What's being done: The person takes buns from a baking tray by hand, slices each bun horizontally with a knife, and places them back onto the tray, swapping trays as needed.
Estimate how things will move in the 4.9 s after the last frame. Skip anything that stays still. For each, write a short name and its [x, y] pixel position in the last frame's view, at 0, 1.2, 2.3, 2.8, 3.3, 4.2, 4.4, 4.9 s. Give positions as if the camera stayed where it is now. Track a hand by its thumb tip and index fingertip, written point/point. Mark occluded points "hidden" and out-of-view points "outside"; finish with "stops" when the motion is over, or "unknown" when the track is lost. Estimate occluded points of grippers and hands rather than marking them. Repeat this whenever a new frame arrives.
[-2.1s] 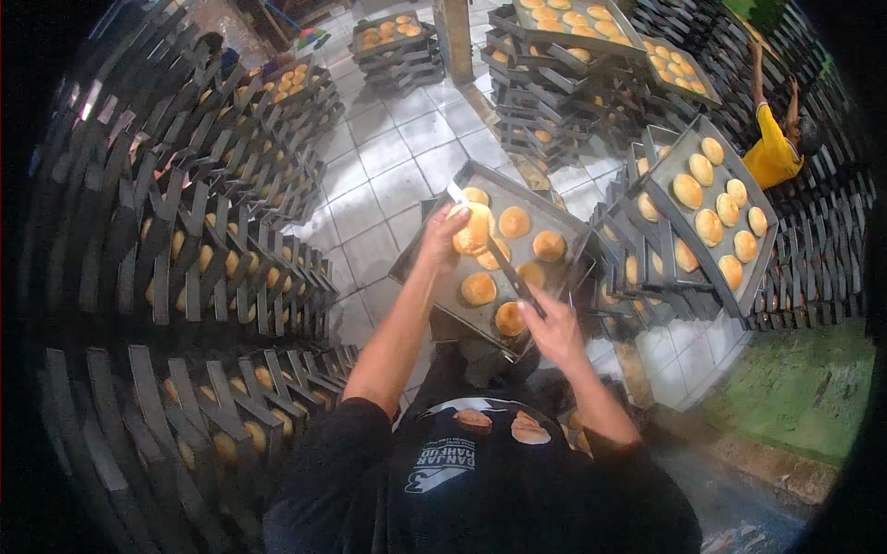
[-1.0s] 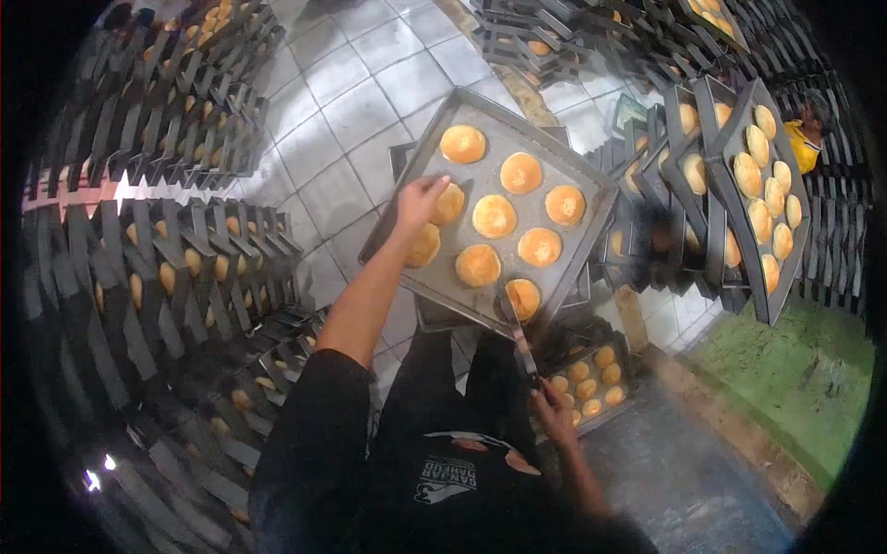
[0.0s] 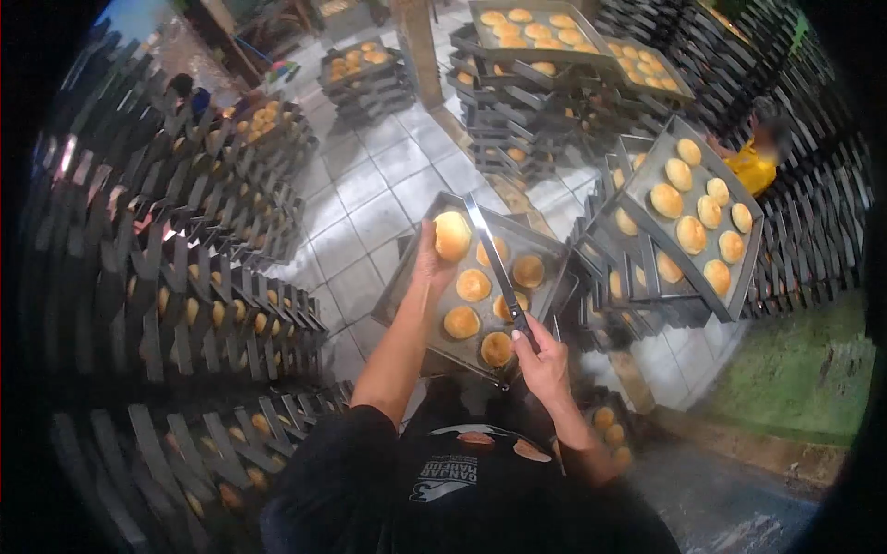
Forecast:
long knife with black handle: [500, 273] [513, 278] [504, 278] [495, 292] [477, 302] [533, 330] [549, 314] [533, 284]
round golden bun: [450, 234] [477, 255] [491, 276] [477, 265] [459, 256] [448, 246] stops
round golden bun: [491, 252] [491, 252] [491, 252] [491, 252] [491, 252] [502, 257] [507, 244] [488, 236]
left hand: [422, 218]/[448, 217] [456, 234]/[468, 228] [484, 256]/[488, 249] [464, 244]/[469, 243] [442, 237]/[451, 237] [509, 268]/[498, 245] [512, 243]/[506, 238] [463, 205]/[483, 209]
right hand: [516, 334]/[522, 310] [529, 334]/[531, 310] [523, 331]/[524, 310] [511, 331]/[513, 313] [490, 339]/[492, 327] [538, 377]/[543, 370] [550, 352]/[552, 342] [549, 343]/[554, 318]

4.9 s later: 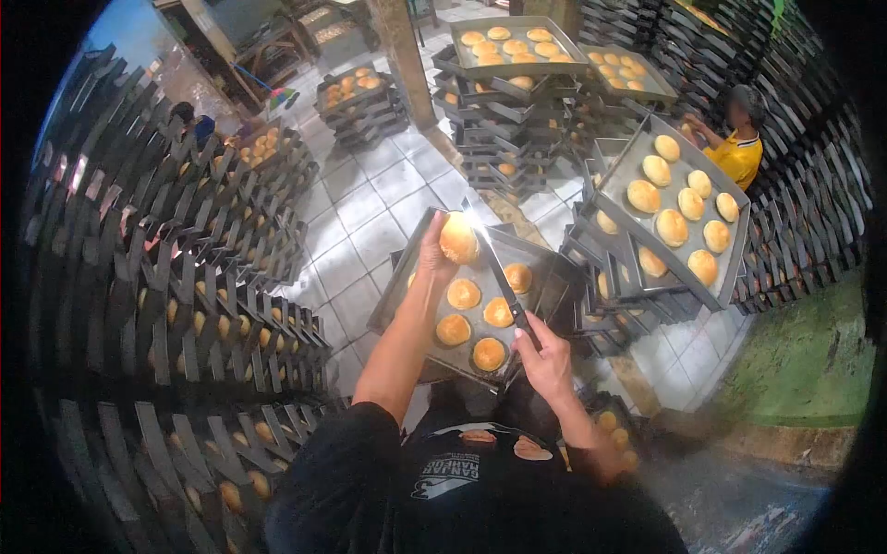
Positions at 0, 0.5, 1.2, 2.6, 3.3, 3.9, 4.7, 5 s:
long knife with black handle: [502, 280] [506, 274] [506, 272] [497, 321] [530, 352] [556, 336] [524, 285] [523, 276]
round golden bun: [459, 238] [474, 257] [488, 284] [472, 272] [482, 255] stops
round golden bun: [517, 278] [517, 278] [517, 278] [517, 278] [517, 278] [521, 285] [478, 237] [493, 256]
left hand: [437, 212]/[457, 216] [455, 229]/[470, 231] [488, 255]/[494, 255] [471, 255]/[473, 248] [492, 246]/[482, 242] [527, 295]/[520, 270] [457, 215]/[476, 216] [477, 231]/[493, 232]
right hand: [520, 334]/[526, 312] [522, 331]/[528, 310] [524, 329]/[526, 309] [512, 350]/[513, 335] [541, 389]/[544, 385] [563, 381]/[564, 375] [539, 341]/[543, 318] [539, 334]/[542, 313]

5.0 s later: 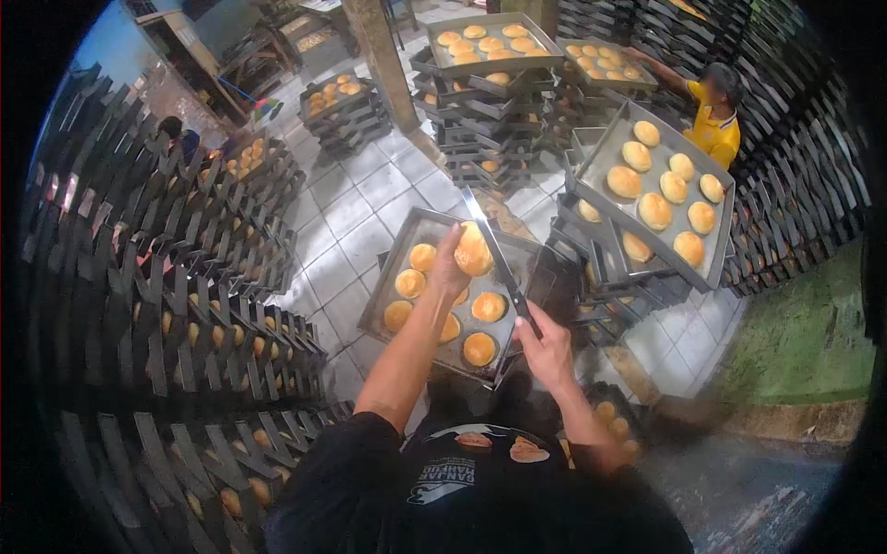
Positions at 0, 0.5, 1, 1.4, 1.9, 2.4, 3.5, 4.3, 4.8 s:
long knife with black handle: [502, 266] [506, 277] [512, 274] [510, 274] [511, 275] [518, 308] [531, 284] [516, 262] [520, 282]
round golden bun: [473, 249] [468, 245] [484, 265] [489, 264] [492, 259] [497, 259] stops
round golden bun: [488, 307] [488, 307] [488, 307] [488, 307] [488, 307] [488, 307] [481, 272] [490, 256] [479, 256]
left hand: [454, 225]/[472, 225] [455, 224]/[465, 222] [489, 246]/[493, 239] [493, 244]/[497, 240] [492, 238]/[496, 240] [491, 235]/[494, 238] [468, 255]/[479, 252] [469, 235]/[483, 231] [480, 242]/[485, 230]
right hand: [520, 322]/[523, 301] [525, 332]/[527, 311] [530, 325]/[534, 305] [525, 317]/[528, 299] [527, 309]/[529, 294] [536, 352]/[539, 339] [540, 332]/[542, 316] [531, 319]/[536, 300] [546, 335]/[551, 318]

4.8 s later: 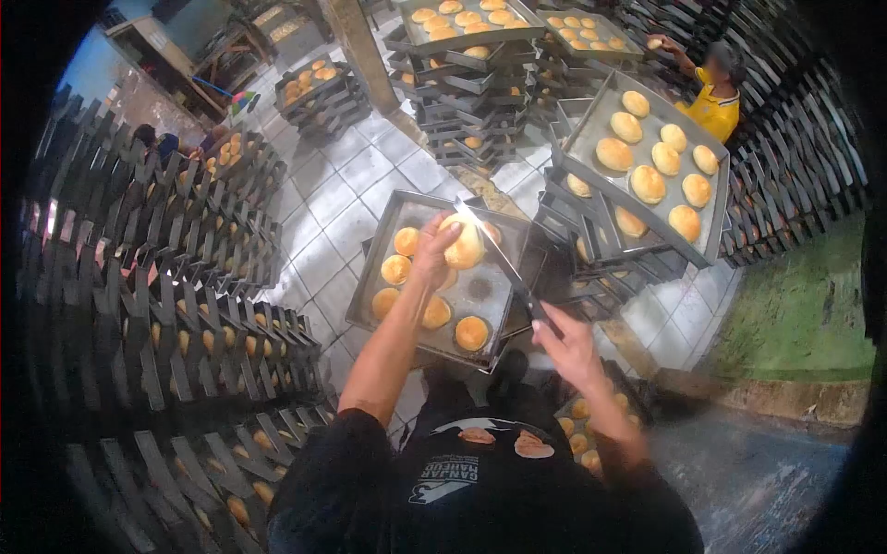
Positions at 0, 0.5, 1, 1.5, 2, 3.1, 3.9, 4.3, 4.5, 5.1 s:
long knife with black handle: [507, 267] [505, 257] [505, 263] [512, 289] [509, 301] [559, 436] [589, 502] [624, 488] [617, 462] [537, 363]
round golden bun: [463, 241] [487, 255] [484, 249] [483, 254] [489, 267] [476, 271] [476, 271] [476, 271] hidden hidden
square metal baking tray: [599, 422] [599, 422] [599, 422] [599, 422] [599, 422] [599, 422] [607, 422] [576, 431] [523, 393] [430, 271]
round golden bun: hidden hidden hidden hidden hidden [606, 444] [607, 459] [593, 491] [568, 462] [477, 296]
round golden bun: hidden hidden hidden hidden hidden [593, 433] [591, 447] [562, 473] [520, 447] [446, 309]
left hand: [462, 226]/[467, 214] [490, 239]/[493, 232] [487, 229]/[488, 219] [483, 233]/[484, 225] [483, 251]/[484, 248] [535, 308]/[530, 279] [566, 423]/[553, 418] [504, 451]/[494, 441] [437, 445]/[433, 442] [379, 337]/[371, 339]
right hand: [538, 323]/[542, 303] [533, 309]/[534, 293] [527, 304]/[526, 287] [531, 329]/[532, 313] [521, 331]/[520, 320] [543, 483]/[546, 476] [572, 529]/[569, 526] [604, 526]/[608, 515] [603, 501]/[600, 493] [548, 422]/[545, 414]

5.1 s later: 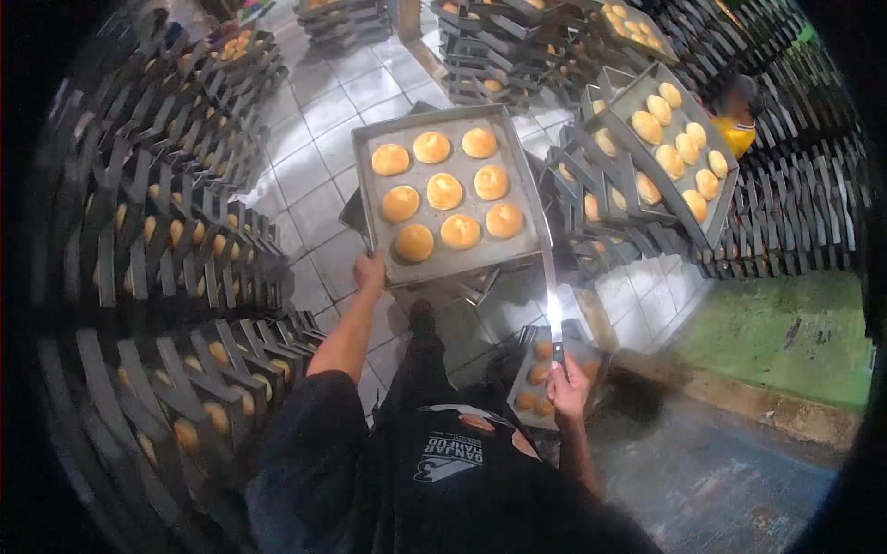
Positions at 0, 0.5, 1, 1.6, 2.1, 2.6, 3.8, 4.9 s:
long knife with black handle: [553, 302] [575, 271] [575, 180] [501, 136] [518, 154] [517, 159] [521, 157] [530, 194]
round golden bun: [504, 220] [510, 217] [528, 182] [460, 112] [468, 120] [469, 128] [489, 148] [496, 155]
left hand: [382, 248]/[369, 251] [515, 223]/[500, 207] [528, 186]/[512, 174] [426, 101]/[445, 102] [437, 105]/[456, 107] [440, 111]/[455, 112] [485, 129]/[485, 121] [499, 137]/[495, 123]
right hand: [556, 365]/[552, 357] [578, 329]/[574, 325] [590, 235]/[584, 225] [530, 194]/[528, 174] [546, 217]/[545, 196] [547, 227]/[548, 205] [556, 221]/[551, 205] [554, 238]/[548, 222]

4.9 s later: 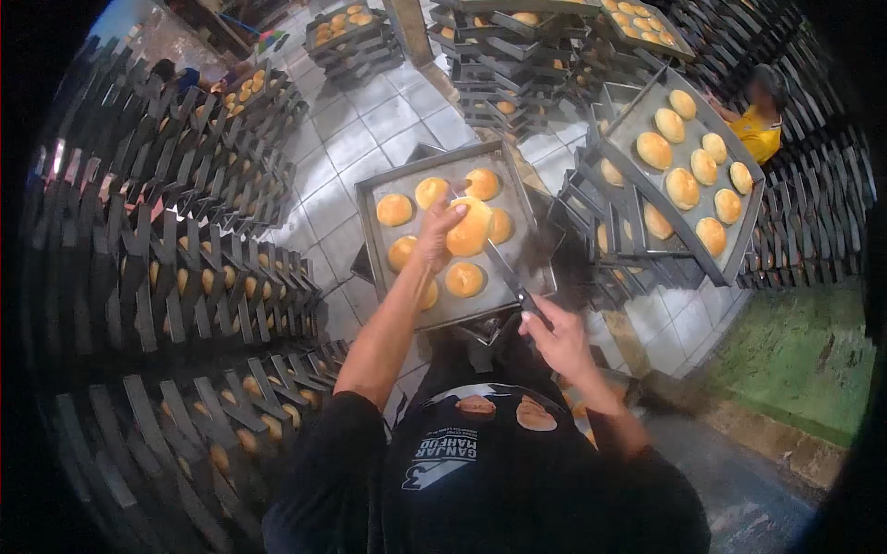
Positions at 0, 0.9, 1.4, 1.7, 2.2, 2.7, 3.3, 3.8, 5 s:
long knife with black handle: [503, 266] [577, 338] [548, 300] [516, 284] [454, 241] [465, 236] [476, 240] [479, 244] [483, 280]
round golden bun: [467, 226] [508, 274] stops
round golden bun: [464, 280] [464, 280] [476, 283] [459, 268] [413, 228] [433, 234] [453, 246] [458, 250] [458, 252]
left hand: [467, 208]/[469, 185] [502, 249]/[496, 247] [483, 292]/[457, 272] [455, 254]/[451, 242] [388, 212]/[409, 202] [422, 216]/[430, 206] [441, 228]/[444, 212] [457, 233]/[457, 213] [449, 233]/[455, 229]
right hand: [525, 313]/[524, 292] [600, 387]/[594, 384] [572, 351]/[566, 340] [523, 313]/[517, 301] [490, 304]/[489, 283] [502, 300]/[500, 280] [517, 308]/[513, 284] [514, 299]/[512, 274] [511, 323]/[509, 304]

